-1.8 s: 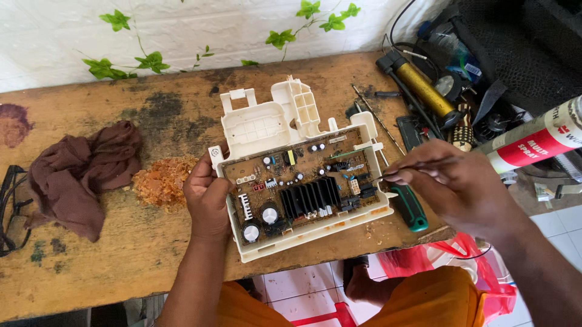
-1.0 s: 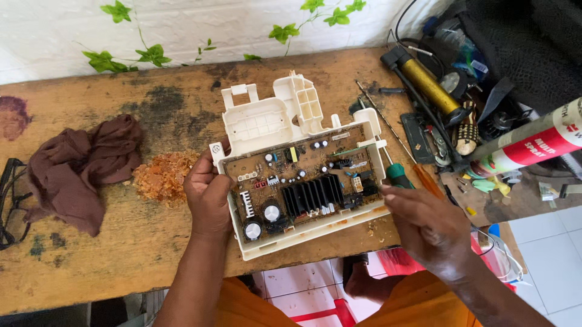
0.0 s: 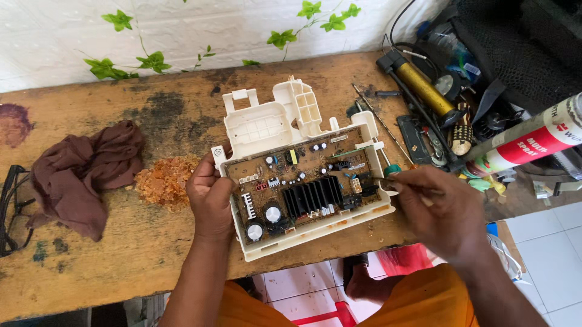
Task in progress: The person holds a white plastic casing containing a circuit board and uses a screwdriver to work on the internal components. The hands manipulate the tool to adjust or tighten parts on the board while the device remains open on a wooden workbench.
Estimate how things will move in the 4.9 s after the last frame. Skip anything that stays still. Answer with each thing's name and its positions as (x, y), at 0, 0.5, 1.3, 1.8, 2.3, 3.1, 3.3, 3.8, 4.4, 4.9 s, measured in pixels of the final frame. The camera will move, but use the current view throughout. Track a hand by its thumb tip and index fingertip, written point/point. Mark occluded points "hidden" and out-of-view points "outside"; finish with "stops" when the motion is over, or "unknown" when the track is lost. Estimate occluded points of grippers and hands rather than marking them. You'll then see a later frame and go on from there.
thin metal scraping tool: (409, 185) (411, 175) (451, 181) (440, 187) (420, 213) (420, 197) (414, 210) (404, 169) (427, 179) (414, 188)
left hand: (234, 183)/(233, 149) (234, 183)/(232, 146) (230, 178)/(229, 143) (237, 185)/(224, 140) (236, 186)/(223, 139) (236, 184)/(222, 138) (244, 185)/(226, 136) stops
right hand: (399, 187)/(392, 180) (396, 175)/(389, 178) (431, 183)/(421, 179) (421, 189)/(418, 179) (399, 206)/(397, 194) (404, 194)/(394, 186) (391, 201)/(381, 196) (386, 165)/(374, 162) (405, 180)/(399, 169) (393, 182)/(399, 185)

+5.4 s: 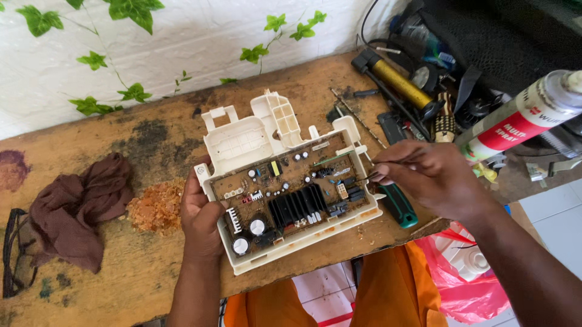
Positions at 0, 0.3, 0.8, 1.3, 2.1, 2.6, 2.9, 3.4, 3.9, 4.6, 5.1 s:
thin metal scraping tool: (395, 164) (391, 168) (396, 160) (401, 208) (416, 185) (414, 186) (408, 197) (401, 177) (394, 206) (393, 186) (403, 199)
right hand: (381, 173)/(374, 172) (373, 176)/(369, 187) (384, 172)/(370, 169) (397, 206)/(373, 201) (392, 187)/(390, 180) (390, 184)/(390, 177) (386, 196)/(383, 189) (378, 177)/(375, 181) (369, 199)/(357, 198) (376, 189)/(372, 183) (385, 198)/(383, 191)

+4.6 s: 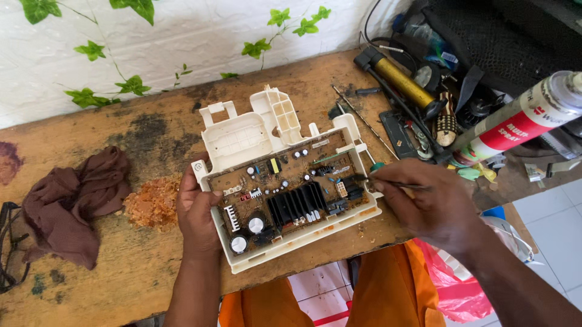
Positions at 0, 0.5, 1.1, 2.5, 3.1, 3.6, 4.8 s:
thin metal scraping tool: (395, 183) (404, 196) (405, 180) (396, 195) (396, 219) (377, 161) (368, 138)
right hand: (377, 186)/(373, 180) (386, 195)/(383, 188) (381, 185)/(380, 181) (374, 195)/(368, 184) (373, 212)/(372, 203) (359, 164)/(362, 174) (355, 149)/(355, 153)

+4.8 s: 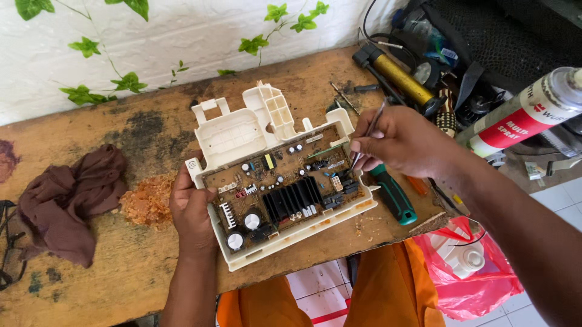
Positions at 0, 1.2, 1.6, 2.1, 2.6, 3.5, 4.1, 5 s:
thin metal scraping tool: (367, 136) (384, 151) (379, 161) (381, 165) (368, 132) (371, 129) (386, 156) (376, 176)
right hand: (355, 147)/(354, 152) (367, 166)/(369, 169) (364, 171)/(362, 175) (362, 169)/(357, 171) (351, 145)/(355, 148) (359, 127)/(364, 133) (375, 163)/(371, 165) (361, 184)/(358, 180)

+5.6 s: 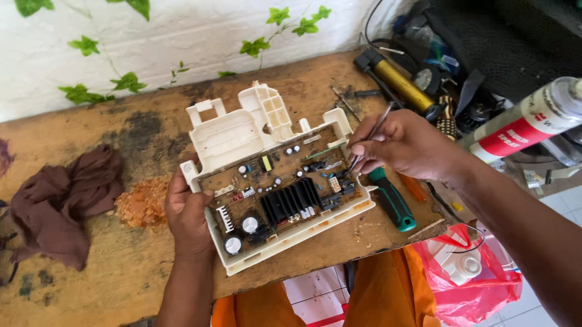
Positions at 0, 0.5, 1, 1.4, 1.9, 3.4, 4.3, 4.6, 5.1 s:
thin metal scraping tool: (369, 139) (368, 132) (386, 135) (379, 167) (376, 175) (379, 156) (389, 191) (404, 204) (419, 219)
right hand: (355, 150)/(348, 149) (354, 139)/(349, 139) (378, 138)/(375, 147) (367, 174)/(363, 173) (364, 178)/(355, 178) (362, 166)/(359, 165) (370, 190)/(367, 186) (380, 205)/(376, 195) (387, 220)/(382, 207)

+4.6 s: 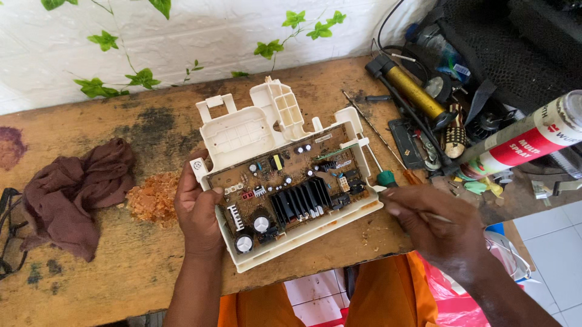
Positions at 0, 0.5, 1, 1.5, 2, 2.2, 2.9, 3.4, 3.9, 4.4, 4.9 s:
thin metal scraping tool: (415, 209) (430, 224) (412, 194) (384, 169) (404, 150) (382, 167) (405, 191) (400, 214) (414, 216) (405, 201) (409, 170)
right hand: (391, 209)/(387, 199) (397, 224)/(394, 211) (388, 194)/(379, 192) (367, 169)/(366, 172) (388, 163)/(381, 175) (366, 177)/(370, 181) (390, 199)/(381, 195) (397, 215)/(381, 219) (388, 216)/(384, 210) (391, 202)/(388, 198) (391, 175)/(390, 177)

